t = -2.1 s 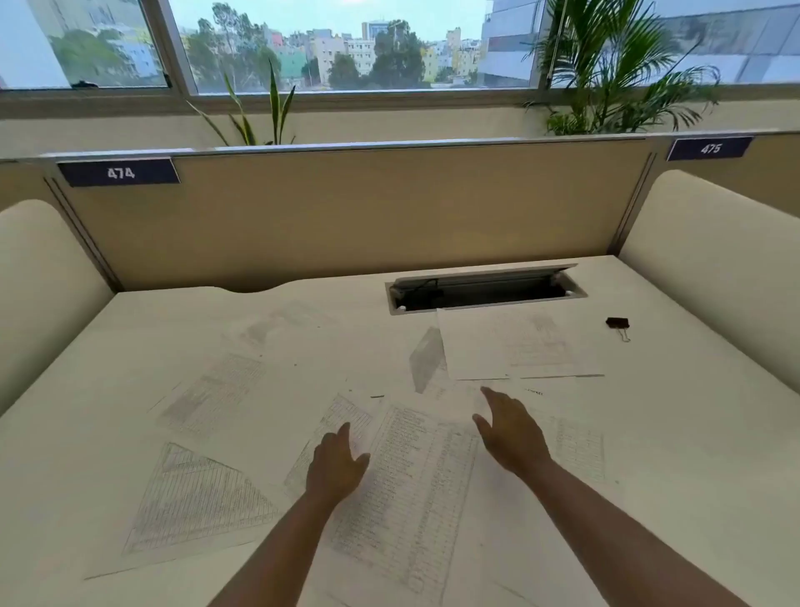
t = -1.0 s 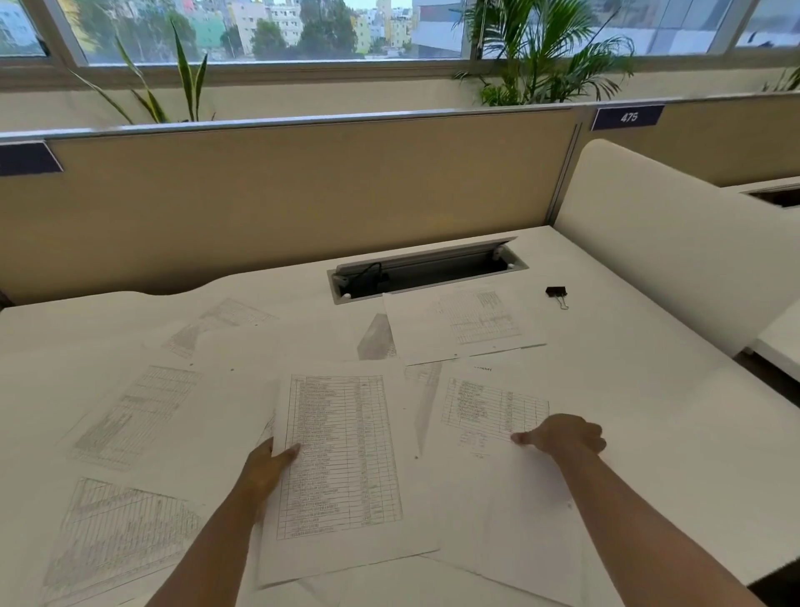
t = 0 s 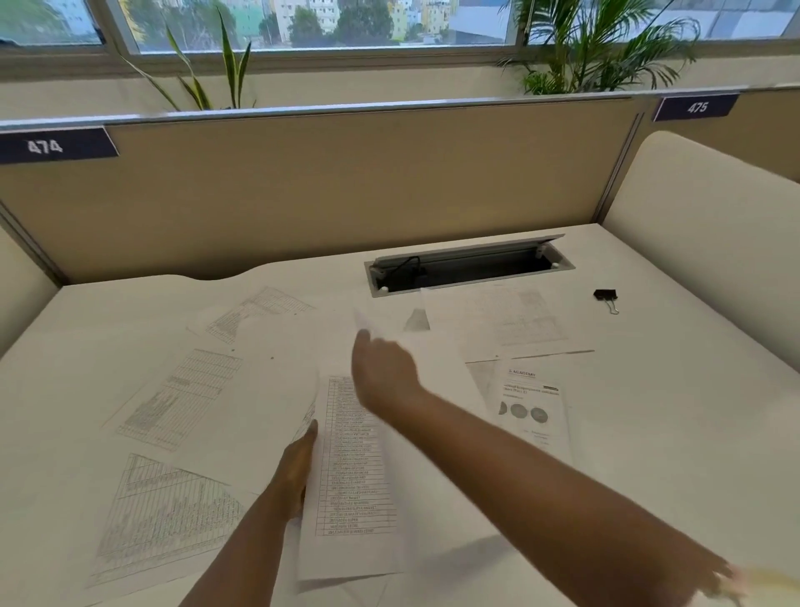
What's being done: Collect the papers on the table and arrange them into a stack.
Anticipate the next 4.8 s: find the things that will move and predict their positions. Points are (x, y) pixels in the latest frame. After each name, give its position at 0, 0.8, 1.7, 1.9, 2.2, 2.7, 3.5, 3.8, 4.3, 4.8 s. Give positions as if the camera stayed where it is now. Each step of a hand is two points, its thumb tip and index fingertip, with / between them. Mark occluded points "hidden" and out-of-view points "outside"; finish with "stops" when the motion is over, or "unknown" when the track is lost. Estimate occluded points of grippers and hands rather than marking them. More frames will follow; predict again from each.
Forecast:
printed sheet with full-page table: (354, 469) (321, 518) (356, 469) (380, 463) (376, 479) (341, 523) hidden hidden hidden hidden
white sheet with small table: (431, 444) (401, 472) (440, 412) (458, 358) (433, 456) (393, 470) (392, 408) (398, 417) stops
white sheet with half-page table: (212, 411) (212, 411) (212, 411) (212, 411) (212, 411) (212, 411) (212, 411) (212, 411) (221, 406) (229, 390)
left hand: (317, 423)/(341, 442) (332, 444)/(337, 454) (322, 436)/(335, 446) (316, 440)/(329, 432) (326, 433)/(341, 411) (339, 437)/(336, 421) (263, 396)/(255, 399) (217, 433)/(158, 471) (218, 443)/(190, 463) (163, 427)/(166, 427)
right hand: (378, 365)/(371, 340) (439, 445)/(477, 417) (484, 346)/(486, 349) (484, 261)/(479, 264) (381, 370)/(369, 368) (375, 406)/(379, 404) (426, 403)/(430, 393) (426, 407)/(442, 398) stops

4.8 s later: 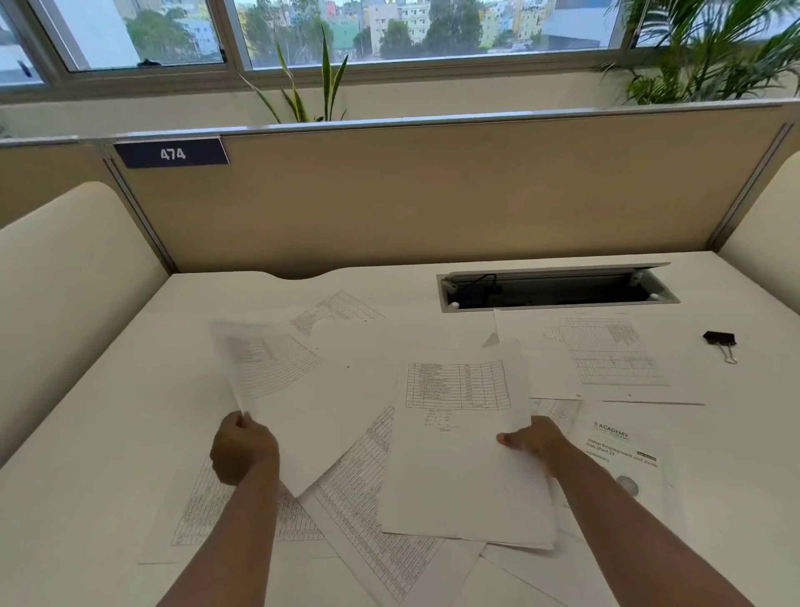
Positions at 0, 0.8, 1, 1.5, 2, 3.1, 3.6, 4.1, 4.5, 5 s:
white sheet with half-page table: (300, 394) (429, 422) (444, 438) (474, 422) (497, 432) hidden hidden hidden hidden hidden
printed sheet with dense table: (365, 498) (365, 498) (365, 498) (365, 498) (404, 489) (452, 423) (475, 360) (486, 355) (447, 392) (452, 406)
left hand: (239, 419)/(241, 419) (357, 414)/(358, 409) (375, 426)/(377, 426) (332, 449)/(291, 454) (344, 423)/(332, 426) (364, 347)/(360, 345) (383, 323)/(375, 316) (396, 352)/(394, 345) (372, 392)/(366, 386) (391, 419)/(390, 418)
right hand: (494, 440)/(508, 435) (496, 440)/(505, 431) (501, 418)/(507, 427) (519, 429)/(525, 426) (545, 431)/(559, 420) (505, 412)/(510, 419) (492, 364)/(491, 356) (486, 376)/(484, 363) (506, 384)/(523, 370) (504, 398)/(536, 368)

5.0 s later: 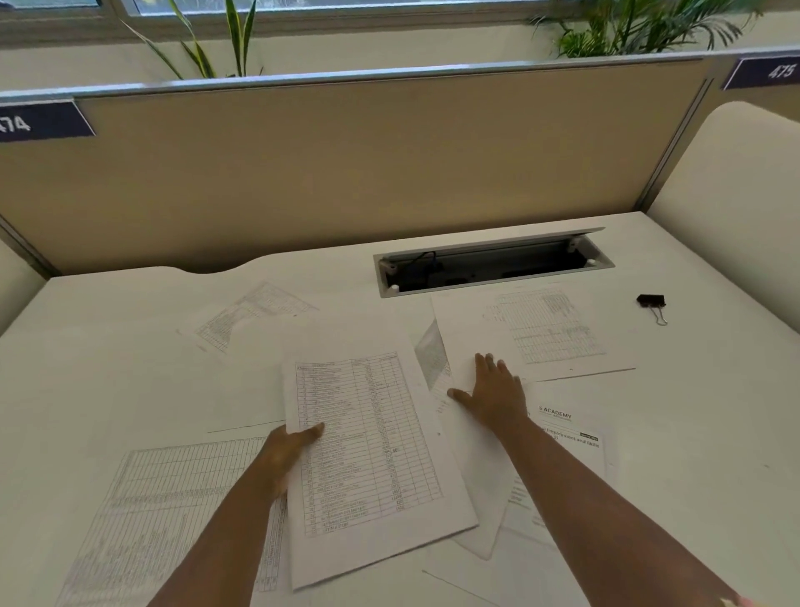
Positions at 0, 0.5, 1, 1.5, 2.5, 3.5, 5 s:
printed sheet with dense table: (369, 451) (370, 453) (370, 454) (365, 461) (360, 574) (356, 585) (335, 591)
white sheet with half-page grid: (528, 332) (528, 332) (519, 337) (515, 337) (353, 426) (358, 428) (346, 451)
sheet with gray band and short table: (469, 438) (469, 438) (469, 438) (469, 438) (469, 438) (463, 419) (433, 361)
left hand: (328, 429)/(328, 426) (330, 431)/(327, 426) (329, 429)/(325, 426) (328, 430)/(325, 427) (322, 439)/(319, 426) (328, 449)/(324, 421) (303, 407)/(323, 420)
right hand: (450, 387)/(480, 351) (463, 383)/(489, 350) (457, 385)/(478, 362) (492, 370)/(479, 371) (420, 470)/(409, 468) (472, 425)/(515, 415) (497, 359)/(486, 360)

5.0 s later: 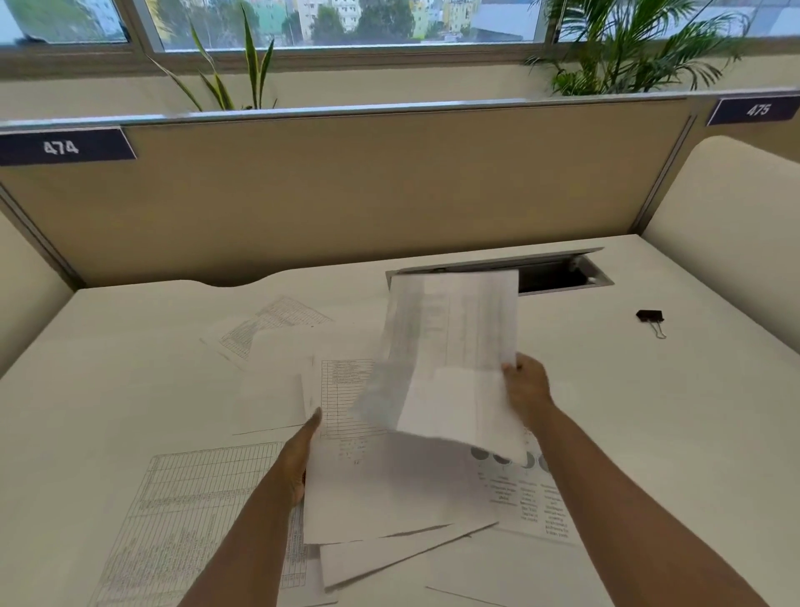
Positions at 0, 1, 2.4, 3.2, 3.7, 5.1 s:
sheet with gray band and short table: (452, 363) (466, 356) (443, 438) (446, 443) (448, 443) hidden
printed sheet with long table: (200, 526) (200, 526) (243, 517) (237, 501) (189, 394) (410, 408)
left hand: (325, 410)/(341, 425) (397, 359)/(387, 342) (264, 487)/(155, 512) (147, 514)/(90, 560) (130, 422)/(119, 418) (336, 386)/(319, 379)
right hand: (508, 367)/(497, 368) (481, 347)/(490, 340) (470, 428)/(481, 418) (471, 430)/(483, 423) (468, 433)/(481, 427) (489, 361)/(460, 382)

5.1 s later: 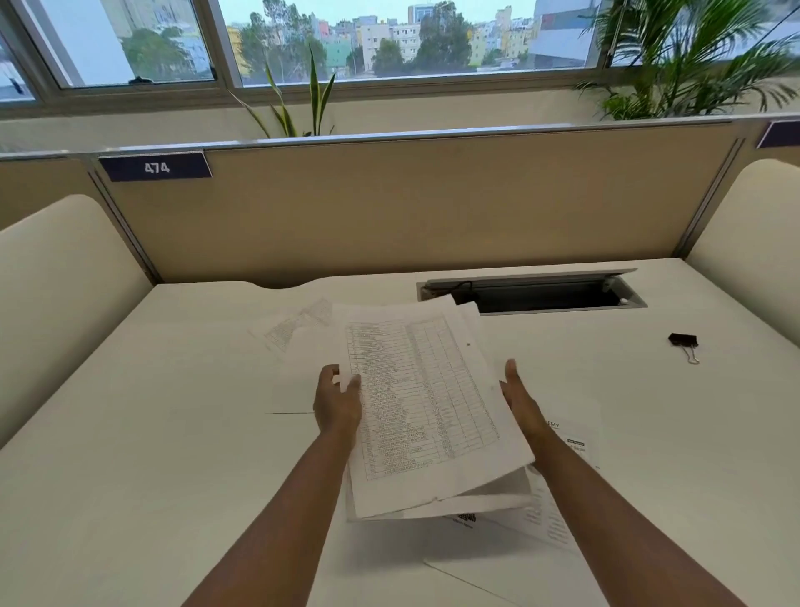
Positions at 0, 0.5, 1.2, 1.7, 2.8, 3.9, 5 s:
printed sheet with long table: (422, 403) (460, 420) (464, 424) (464, 422) (497, 432) (508, 447) hidden
sheet with gray band and long table: (310, 369) (310, 369) (350, 355) (326, 310) (423, 430) (432, 414) (472, 370)
left hand: (357, 376)/(343, 369) (345, 405)/(325, 384) (315, 441)/(329, 414) (294, 306)/(307, 299) (498, 463)/(488, 404) (382, 391)/(384, 402) (379, 348)/(356, 322)
right hand: (498, 364)/(470, 383) (508, 426)/(508, 420) (509, 426)/(507, 422) (506, 424)/(506, 421) (505, 424)/(506, 422) (505, 424)/(506, 423) (507, 362)/(523, 363)

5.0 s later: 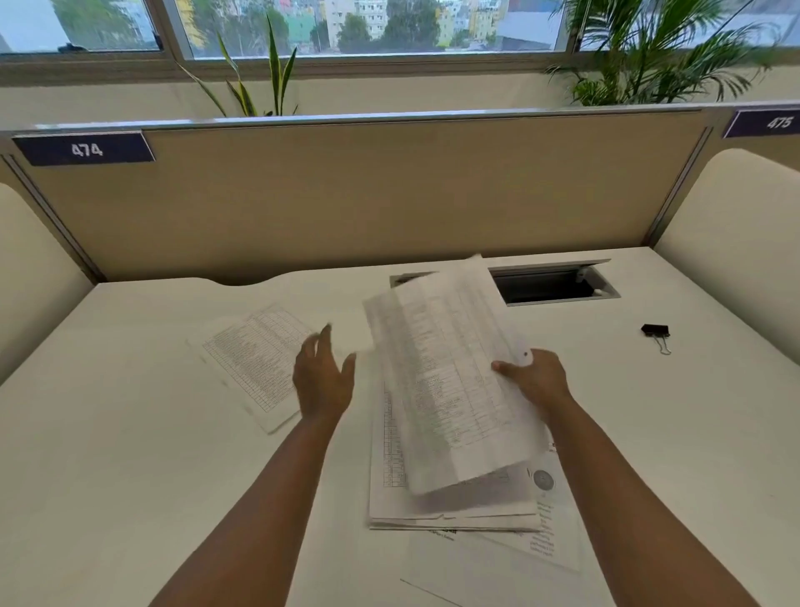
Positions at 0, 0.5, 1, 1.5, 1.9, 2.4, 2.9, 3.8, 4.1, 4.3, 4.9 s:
sheet with gray band and long table: (452, 378) (441, 421) (440, 423) (440, 423) (440, 423) hidden hidden hidden hidden hidden hidden
printed sheet with list table: (262, 360) (262, 360) (276, 342) (320, 283) (426, 367) (436, 403) (435, 407) (460, 343) (455, 410) (454, 411) (455, 393)
left hand: (351, 353)/(325, 325) (320, 401)/(295, 382) (287, 411)/(294, 388) (325, 366)/(342, 352) (393, 436)/(414, 428) (356, 417)/(343, 403) (399, 417)/(379, 430) (397, 347)/(398, 332) (392, 332)/(388, 320) (387, 324)/(385, 314) (396, 355)/(397, 337)
right hand: (488, 364)/(504, 364) (474, 426)/(516, 403) (475, 427)/(521, 402) (423, 350)/(424, 361) (475, 380)/(477, 380) (477, 421)/(521, 408) (461, 442)/(519, 424) (490, 344)/(496, 331) (487, 340)/(500, 330) (493, 335)/(504, 325) (491, 351)/(492, 342)

